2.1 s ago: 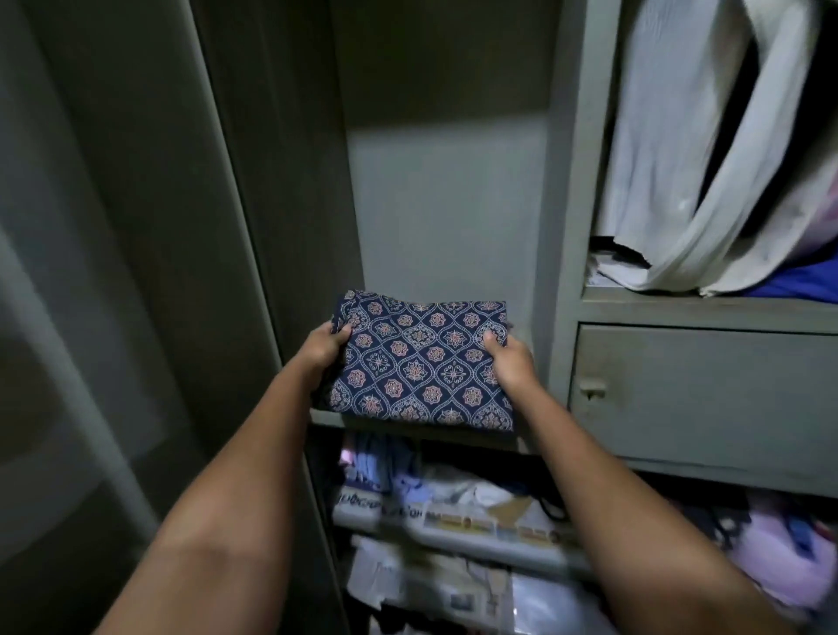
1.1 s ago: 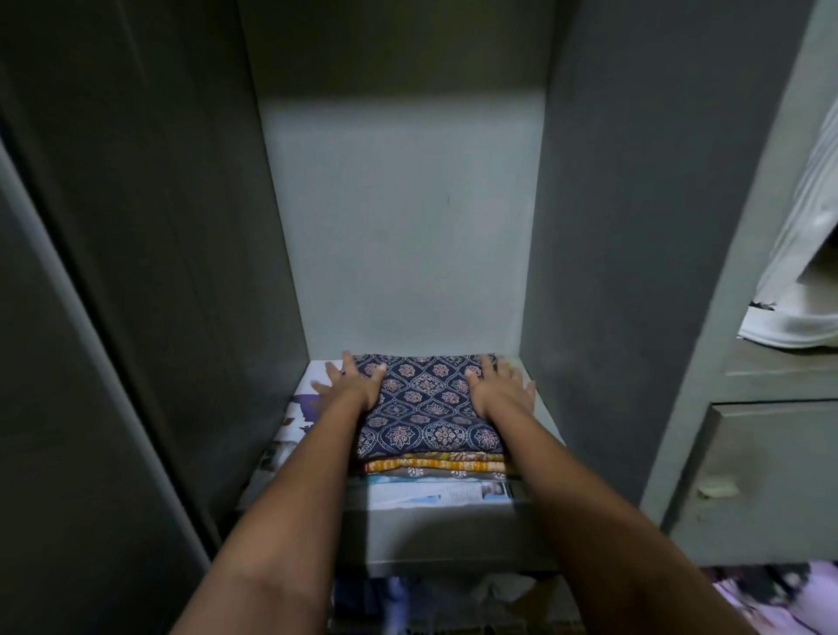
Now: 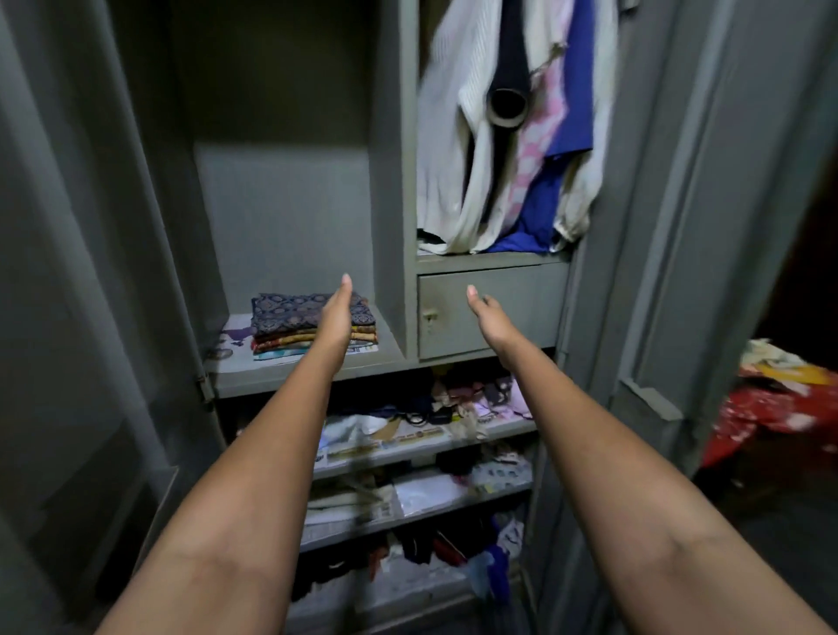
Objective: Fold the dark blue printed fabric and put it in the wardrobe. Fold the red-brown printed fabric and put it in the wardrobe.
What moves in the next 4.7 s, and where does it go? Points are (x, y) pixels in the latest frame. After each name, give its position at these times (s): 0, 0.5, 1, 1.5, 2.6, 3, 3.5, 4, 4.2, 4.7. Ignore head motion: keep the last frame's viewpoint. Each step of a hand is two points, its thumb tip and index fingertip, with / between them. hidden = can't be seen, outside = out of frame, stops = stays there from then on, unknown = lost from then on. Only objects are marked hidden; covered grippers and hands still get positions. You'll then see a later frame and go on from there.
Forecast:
left hand: (350, 273)/(356, 287) (664, 317)/(654, 327) outside outside outside outside unknown
right hand: (467, 287)/(482, 294) outside outside outside outside unknown

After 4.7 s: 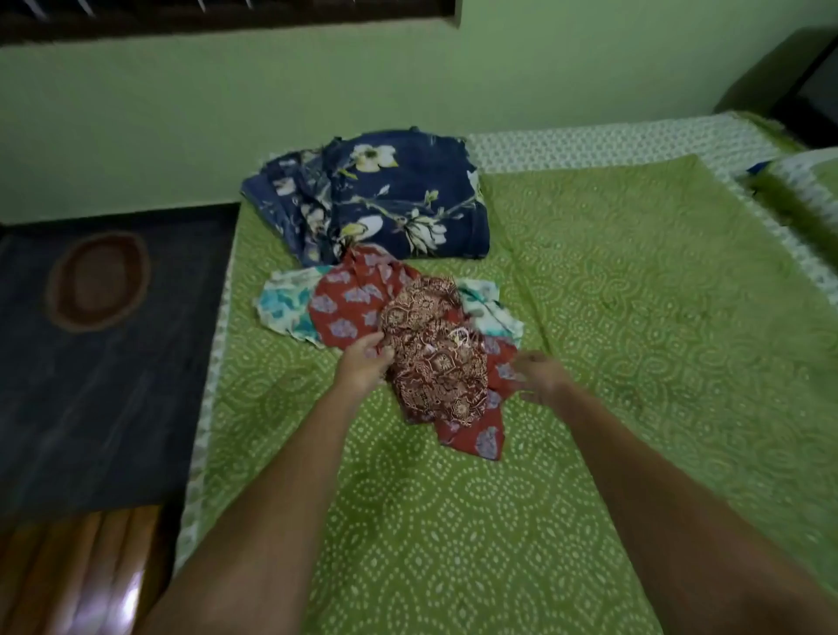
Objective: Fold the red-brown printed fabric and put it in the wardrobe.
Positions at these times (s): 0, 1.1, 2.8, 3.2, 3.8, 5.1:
red-brown ornate printed fabric: (435, 351) (438, 390) (251, 443) outside (289, 431) hidden
left hand: (392, 359)/(386, 341) (416, 319)/(385, 300) unknown
right hand: (510, 371)/(509, 367) (490, 234)/(497, 264) unknown

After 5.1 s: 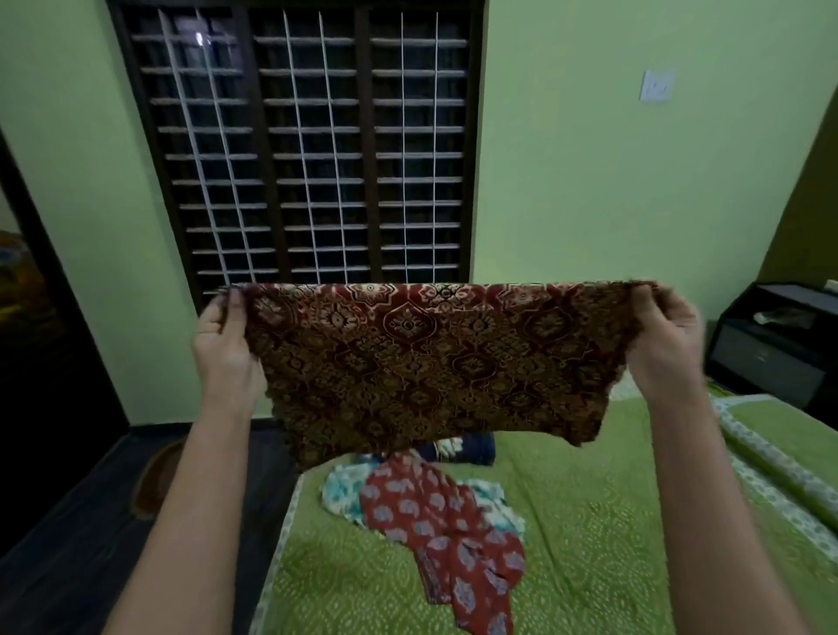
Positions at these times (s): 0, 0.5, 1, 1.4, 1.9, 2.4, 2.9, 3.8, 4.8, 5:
red-brown ornate printed fabric: (435, 360) (502, 386) (420, 375) (411, 388) (410, 455) (426, 491) (414, 535) outside outside outside
left hand: (244, 290)/(254, 291) (463, 211)/(467, 215) (430, 251)/(423, 253) (406, 271)/(411, 267) (388, 324)/(388, 319) (354, 378)/(347, 377) (353, 499)/(359, 488) outside outside/(393, 628) outside/(405, 607)

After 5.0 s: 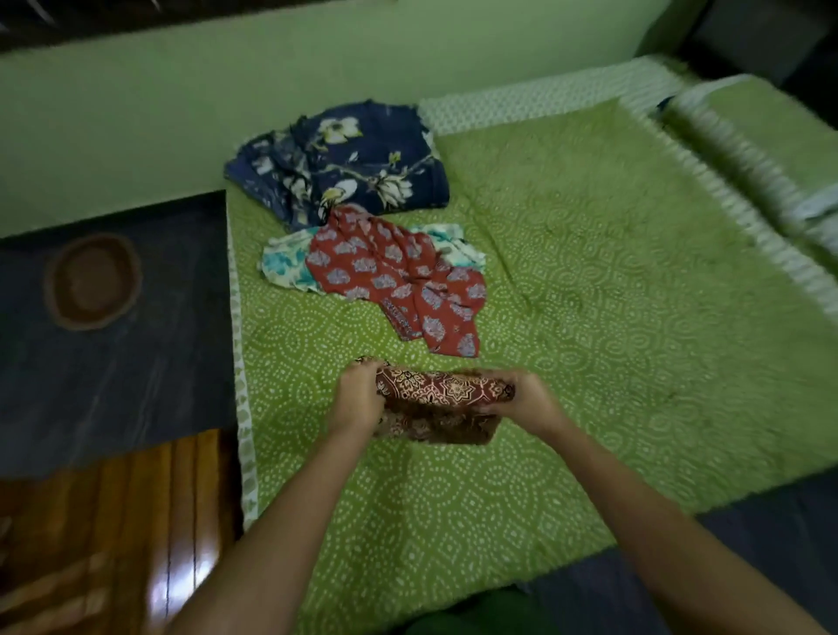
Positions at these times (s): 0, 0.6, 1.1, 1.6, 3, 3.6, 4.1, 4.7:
red-brown ornate printed fabric: (440, 402) outside outside outside hidden hidden hidden hidden
left hand: (378, 396)/(383, 362) outside outside outside unknown
right hand: (478, 417)/(478, 379) outside outside unknown

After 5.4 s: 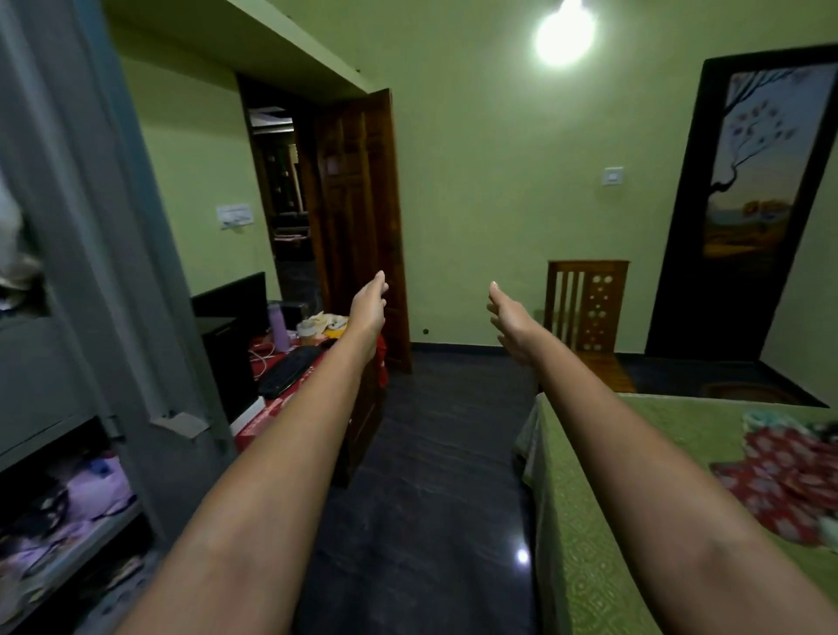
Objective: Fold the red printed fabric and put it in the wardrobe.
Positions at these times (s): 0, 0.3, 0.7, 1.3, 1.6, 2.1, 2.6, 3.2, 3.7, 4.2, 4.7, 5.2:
red fabric with pale blue motifs: (782, 484) (782, 484) (782, 484) (782, 484) (782, 484) (782, 484) (782, 484) (782, 484) (782, 484) (779, 469) (746, 378) (752, 297)
left hand: (382, 276)/(382, 280) (428, 250)/(427, 256) (450, 246)/(450, 249) (470, 221)/(472, 224) (491, 206)/(494, 208) (577, 212)/(585, 214) (641, 221)/(654, 225) (713, 301)/(722, 307) (702, 436)/(709, 442) (693, 453)/(700, 456) (711, 367)/(733, 367) (704, 308)/(711, 312)
right hand: (490, 283)/(491, 295) (515, 254)/(515, 264) (515, 247)/(518, 255) (515, 224)/(521, 229) (531, 211)/(535, 214) (613, 216)/(628, 223) (661, 237)/(680, 248) (725, 332)/(743, 347) (731, 456)/(730, 458) (725, 460)/(733, 463) (745, 348)/(753, 354) (788, 213)/(799, 217)

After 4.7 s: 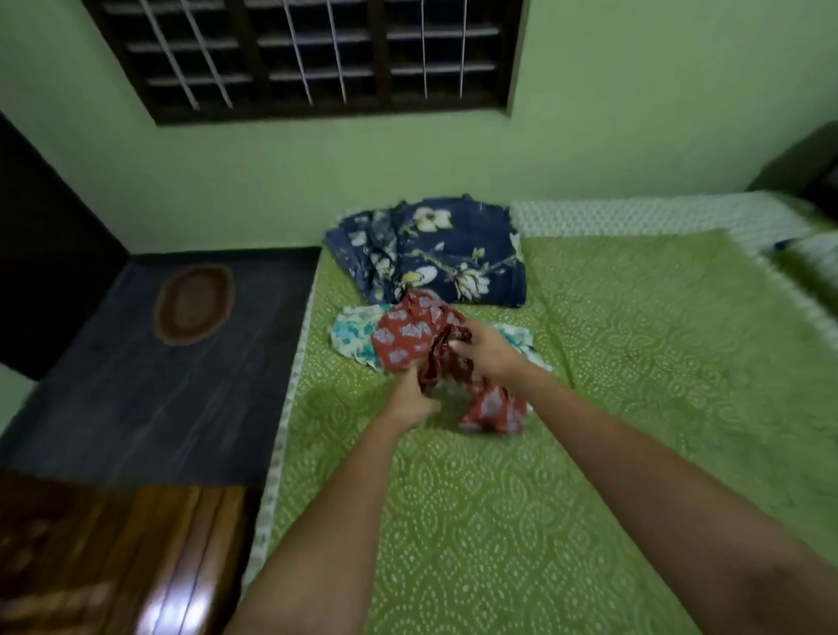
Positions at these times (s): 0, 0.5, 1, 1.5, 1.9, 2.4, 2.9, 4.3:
red fabric with pale blue motifs: (445, 356) (400, 253) (366, 306) (353, 424) (362, 466) (381, 462) (310, 502) (358, 428)
left hand: (447, 406)/(439, 366) (411, 365)/(394, 347) outside/(341, 24) (247, 166)/(277, 203) (259, 270)/(364, 318) (255, 292)/(261, 282) (312, 266)/(286, 211) (100, 253)/(69, 215)
right hand: (450, 334)/(450, 329) outside (387, 299)/(341, 317) (397, 216)/(341, 236) (407, 249)/(338, 302) (515, 344)/(492, 354) (429, 416)/(427, 426) (631, 221)/(638, 230)

